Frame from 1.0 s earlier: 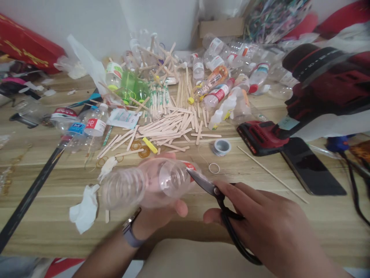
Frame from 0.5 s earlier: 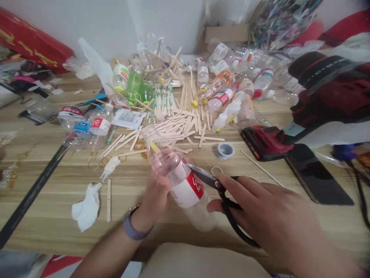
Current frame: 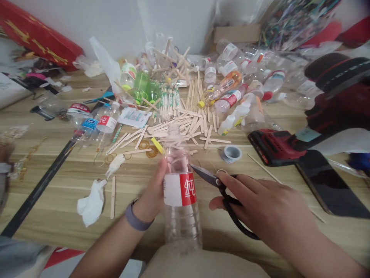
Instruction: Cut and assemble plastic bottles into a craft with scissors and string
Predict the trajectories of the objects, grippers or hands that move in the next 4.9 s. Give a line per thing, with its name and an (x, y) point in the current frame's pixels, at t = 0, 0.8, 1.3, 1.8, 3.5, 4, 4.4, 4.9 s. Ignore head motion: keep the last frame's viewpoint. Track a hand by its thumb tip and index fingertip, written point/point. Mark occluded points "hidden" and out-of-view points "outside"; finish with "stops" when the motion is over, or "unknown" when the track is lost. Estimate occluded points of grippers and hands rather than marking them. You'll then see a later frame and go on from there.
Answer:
clear plastic bottle with red and white label: (180, 192) (181, 173) (180, 174) (183, 186) (186, 187) (188, 188) (189, 190) (188, 191)
black-handled scissors: (225, 193) (226, 199) (236, 204) (241, 208) (228, 199) (228, 200) (226, 199) (228, 194)
left hand: (164, 154)/(186, 158) (178, 185)/(173, 151) (196, 201)/(183, 162) (200, 198)/(185, 166) (164, 163)/(182, 153) (168, 171)/(179, 152) (170, 170)/(181, 154) (170, 157)/(188, 158)
right hand: (225, 197)/(221, 179) (212, 215)/(218, 185) (220, 212)/(220, 203) (215, 220)/(223, 204) (212, 215)/(219, 187) (212, 210)/(221, 187) (212, 205)/(223, 188) (221, 199)/(225, 180)

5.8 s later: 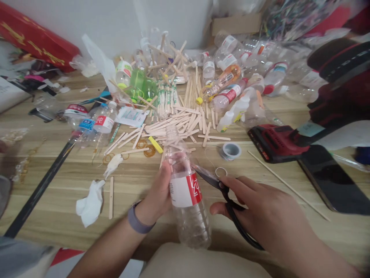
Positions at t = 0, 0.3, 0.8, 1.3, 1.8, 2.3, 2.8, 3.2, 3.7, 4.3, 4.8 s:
clear plastic bottle with red and white label: (185, 191) (187, 191) (189, 191) (188, 194) (185, 195) (182, 196) (178, 198) (181, 202) (185, 204) (181, 200) (177, 186)
black-handled scissors: (228, 198) (227, 197) (227, 195) (227, 192) (229, 190) (231, 191) (242, 193) (244, 197) (244, 193) (242, 189) (249, 204)
left hand: (166, 159)/(184, 156) (170, 164)/(184, 156) (172, 168)/(183, 156) (168, 158)/(192, 160) unknown
right hand: (215, 205)/(221, 183) (216, 204)/(223, 181) (216, 201)/(224, 178) (216, 195)/(223, 175) (224, 190)/(225, 174) (231, 189)/(227, 175) (237, 201)/(233, 175) (242, 203)/(231, 178) (261, 198)/(240, 180) (267, 190)/(236, 177) (245, 213)/(234, 185)

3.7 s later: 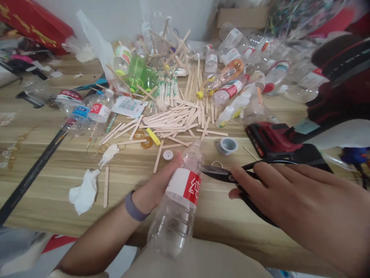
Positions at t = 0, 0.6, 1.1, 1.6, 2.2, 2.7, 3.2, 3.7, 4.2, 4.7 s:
clear plastic bottle with red and white label: (182, 194) (178, 190) (174, 176) (170, 158) (175, 156) (181, 156) (179, 155) (169, 152) (168, 160) (168, 168)
black-handled scissors: (240, 184) (238, 180) (244, 193) (240, 193) (235, 192) (236, 192) (235, 192) (235, 198) (241, 202) (237, 199)
right hand: (257, 187)/(237, 172) (263, 180)/(233, 169) (241, 201)/(231, 177) (233, 200)/(231, 179) (230, 198)/(226, 179) (240, 197)/(228, 179) (230, 200)/(224, 177) (218, 208)/(222, 185) (225, 203)/(232, 191) (225, 203)/(231, 192)

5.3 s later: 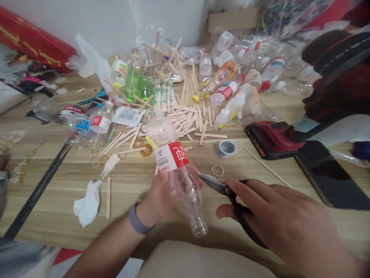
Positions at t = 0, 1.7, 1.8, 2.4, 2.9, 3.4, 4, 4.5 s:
clear plastic bottle with red and white label: (172, 161) (169, 162) (170, 162) (175, 162) (175, 163) (173, 163) (180, 166) (187, 172)
left hand: (167, 168)/(196, 173) (184, 189)/(190, 165) (180, 186)/(192, 168) (172, 170)/(195, 172) (171, 170)/(196, 174) (178, 181)/(196, 169) (172, 171)/(197, 187) (171, 165)/(201, 181)
right hand: (229, 206)/(227, 185) (219, 222)/(224, 194) (219, 218)/(224, 191) (226, 208)/(225, 189) (216, 225)/(223, 191) (217, 218)/(226, 190) (222, 212)/(224, 188) (232, 208)/(227, 187)

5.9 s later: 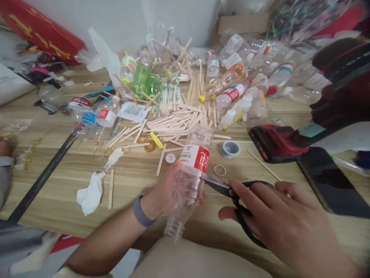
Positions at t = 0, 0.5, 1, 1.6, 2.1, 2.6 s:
clear plastic bottle with red and white label: (193, 168) (200, 175) (194, 170) (192, 170) (198, 182) (198, 181)
black-handled scissors: (238, 202) (239, 198) (245, 203) (245, 197) stops
left hand: (178, 160)/(201, 182) (186, 160)/(209, 184) (178, 156)/(201, 176) (182, 157)/(202, 178) (189, 164)/(206, 194) (200, 180)/(191, 149)
right hand: (234, 208)/(232, 185) (236, 199)/(231, 180) (236, 207)/(231, 189) (207, 182)/(207, 155) (203, 195)/(193, 166) (193, 203)/(200, 162)

